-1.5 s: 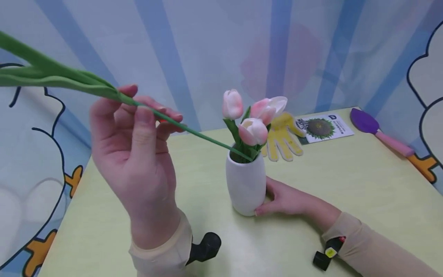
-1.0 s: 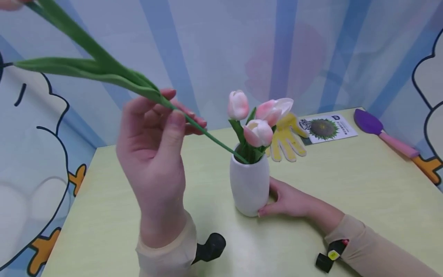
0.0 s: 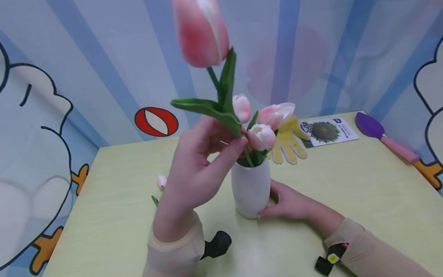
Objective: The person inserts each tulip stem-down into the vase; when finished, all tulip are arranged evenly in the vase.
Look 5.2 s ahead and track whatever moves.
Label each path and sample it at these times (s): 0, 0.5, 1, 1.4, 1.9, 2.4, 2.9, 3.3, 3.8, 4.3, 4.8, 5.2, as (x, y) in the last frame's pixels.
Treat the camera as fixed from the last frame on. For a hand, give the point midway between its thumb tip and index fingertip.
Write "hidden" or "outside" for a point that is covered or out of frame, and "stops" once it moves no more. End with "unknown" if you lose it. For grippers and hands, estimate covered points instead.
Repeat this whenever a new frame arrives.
pink tulip with green leaves: (223, 100) (238, 108) (242, 110) (231, 121) (239, 121) (250, 120) (252, 133) (247, 134) (239, 136) (246, 139) (249, 144) (253, 145)
left hand: (241, 137) (250, 144) (253, 146) (255, 150) (253, 149) (247, 143) (248, 150) (246, 152) (238, 155) (249, 157) (249, 158) (252, 160)

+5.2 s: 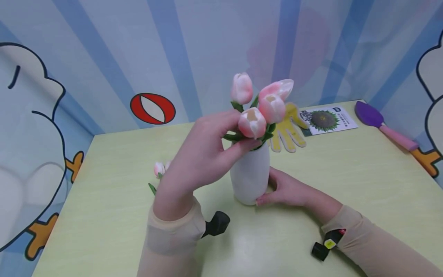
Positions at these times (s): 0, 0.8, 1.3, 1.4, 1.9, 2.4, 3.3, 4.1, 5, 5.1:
pink tulip with green leaves: (252, 128) (243, 126) stops
pink tulip with green leaves: hidden hidden (169, 196) (169, 196) (169, 196) (169, 196) (175, 194) (177, 195) (172, 168) (169, 162)
left hand: (250, 143) (213, 107) (172, 114) (167, 120) (156, 150) (164, 183) (177, 199) (180, 200) (180, 170) (179, 167)

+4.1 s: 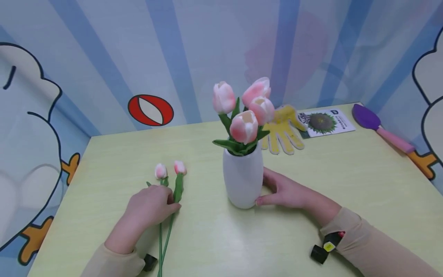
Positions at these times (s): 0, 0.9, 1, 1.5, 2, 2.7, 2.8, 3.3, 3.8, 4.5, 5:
pink tulip with green leaves: (176, 199) (173, 171) (170, 164) (149, 120) (91, 65) (61, 54) (78, 57) (138, 63) (185, 78) (223, 99) (221, 110)
left hand: (178, 202) (179, 172) (178, 169) (172, 141) (144, 96) (120, 82) (133, 84) (183, 99) (211, 115) (229, 137) (233, 141)

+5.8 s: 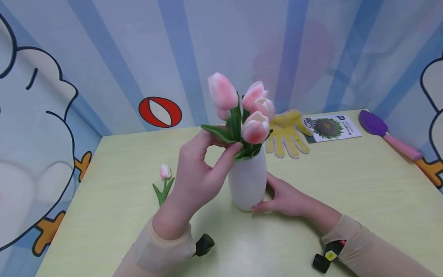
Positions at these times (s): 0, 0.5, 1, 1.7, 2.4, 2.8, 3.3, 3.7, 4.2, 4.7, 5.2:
pink tulip with green leaves: (229, 112) (233, 119) (236, 122) stops
pale pink and white tulip: (163, 195) (163, 195) (163, 195) (163, 195) (163, 195) (157, 210) (158, 203) (152, 177) (160, 157) (146, 152) (140, 144)
left hand: (235, 141) (234, 144) (236, 150) (203, 143) (173, 206) (164, 213) (164, 205) (166, 180) (173, 169) (170, 166) (167, 165)

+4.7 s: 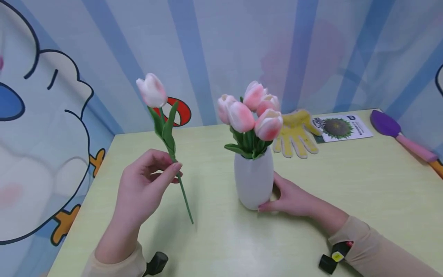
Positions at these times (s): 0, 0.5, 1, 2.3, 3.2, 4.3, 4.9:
pale pink and white tulip: (169, 142) (162, 136) (153, 124) (124, 101) (85, 117) (144, 115) (164, 115)
left hand: (181, 163) (178, 161) (179, 155) (178, 133) (151, 131) (201, 136) (215, 139)

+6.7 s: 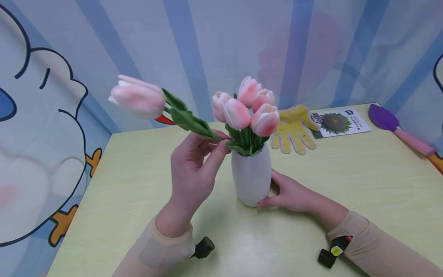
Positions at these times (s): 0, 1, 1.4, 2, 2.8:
pale pink and white tulip: (181, 118) (200, 123) (204, 122) (211, 119) (216, 117)

